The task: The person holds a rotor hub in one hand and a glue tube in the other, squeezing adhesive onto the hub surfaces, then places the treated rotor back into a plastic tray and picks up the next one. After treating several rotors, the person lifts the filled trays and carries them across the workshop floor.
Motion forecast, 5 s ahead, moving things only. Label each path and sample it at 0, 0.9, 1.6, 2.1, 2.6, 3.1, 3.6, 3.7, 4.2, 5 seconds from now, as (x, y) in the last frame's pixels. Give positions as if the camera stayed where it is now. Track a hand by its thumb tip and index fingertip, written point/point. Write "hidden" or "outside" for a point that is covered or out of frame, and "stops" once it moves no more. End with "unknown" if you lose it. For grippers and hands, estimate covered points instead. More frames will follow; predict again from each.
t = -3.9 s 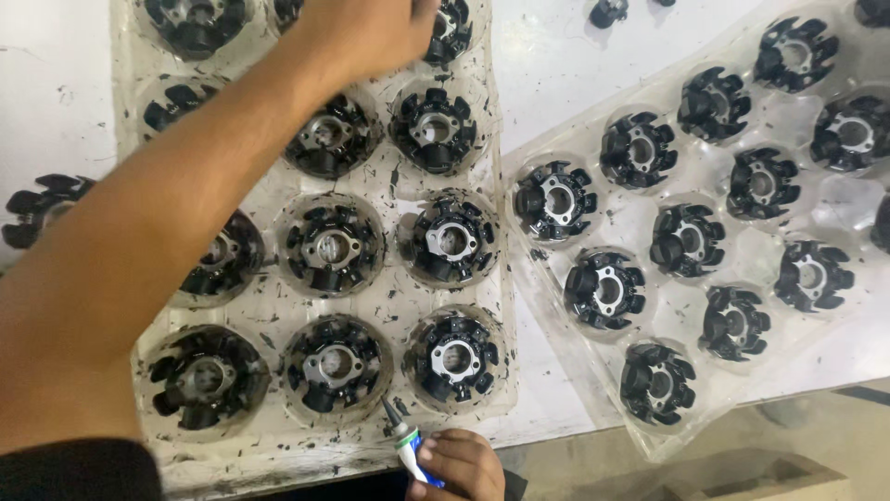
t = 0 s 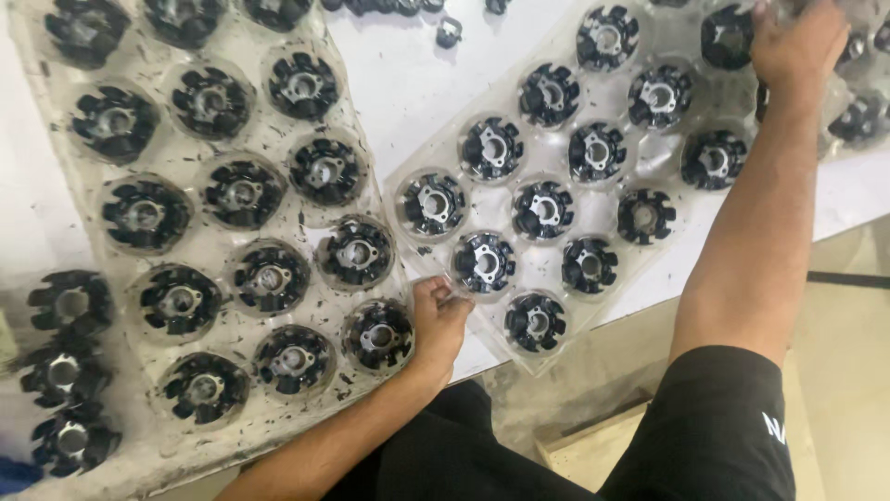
clear plastic tray of rotors: (597, 150) (592, 159) (303, 158) (284, 175) (280, 193) (341, 259) (426, 288) (424, 286) (422, 286) (404, 326)
left hand: (472, 300)/(448, 277) (493, 318)/(457, 304) (362, 383)/(328, 388) (340, 382)/(299, 399) (303, 400)/(247, 422) (206, 432)/(141, 415) (213, 360)/(179, 316) (204, 333)/(179, 297) (175, 278)/(192, 292) (221, 303)/(229, 328)

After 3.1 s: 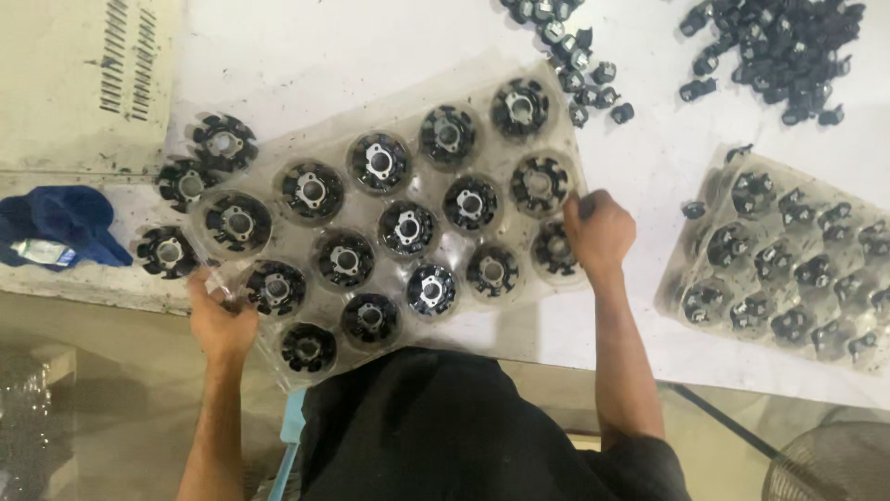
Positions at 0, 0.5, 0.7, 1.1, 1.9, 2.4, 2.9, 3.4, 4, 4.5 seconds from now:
clear plastic tray of rotors: (407, 227) (452, 278) (454, 277) (456, 278) (422, 299) (380, 321) (268, 400) outside outside outside
left hand: (245, 294)/(208, 259) (281, 249)/(276, 205) (290, 229)/(285, 193) (290, 177)/(292, 192) (319, 218)/(312, 236) (299, 217)/(284, 233) (225, 194)/(206, 204) (297, 329)/(304, 314) outside outside
right hand: (571, 197)/(584, 211) (604, 310)/(594, 327) (621, 295)/(613, 306) (611, 257)/(613, 261) (572, 349)/(543, 336) (527, 432)/(498, 395) outside outside outside outside

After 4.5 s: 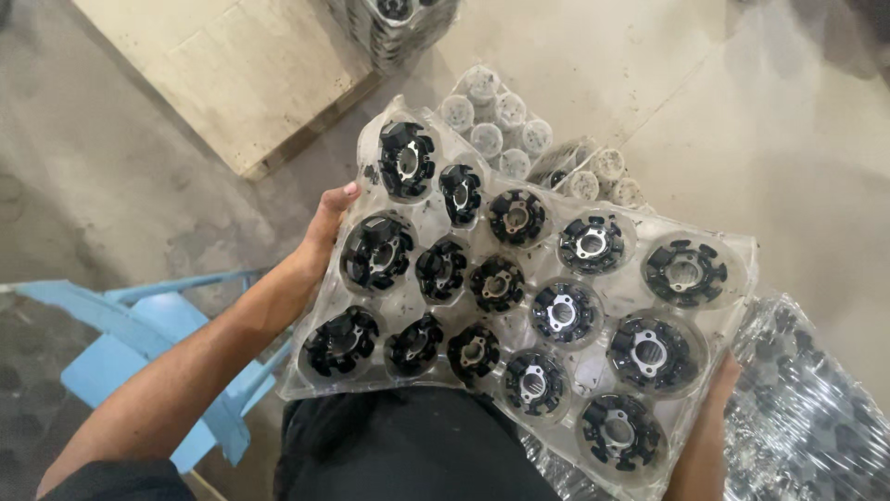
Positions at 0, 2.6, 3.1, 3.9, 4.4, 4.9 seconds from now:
clear plastic tray of rotors: (496, 284) outside outside (422, 14) stops
right hand: (722, 340)/(690, 325) outside outside (436, 53)/(430, 77) (444, 241)/(445, 249) (376, 246)/(382, 243)

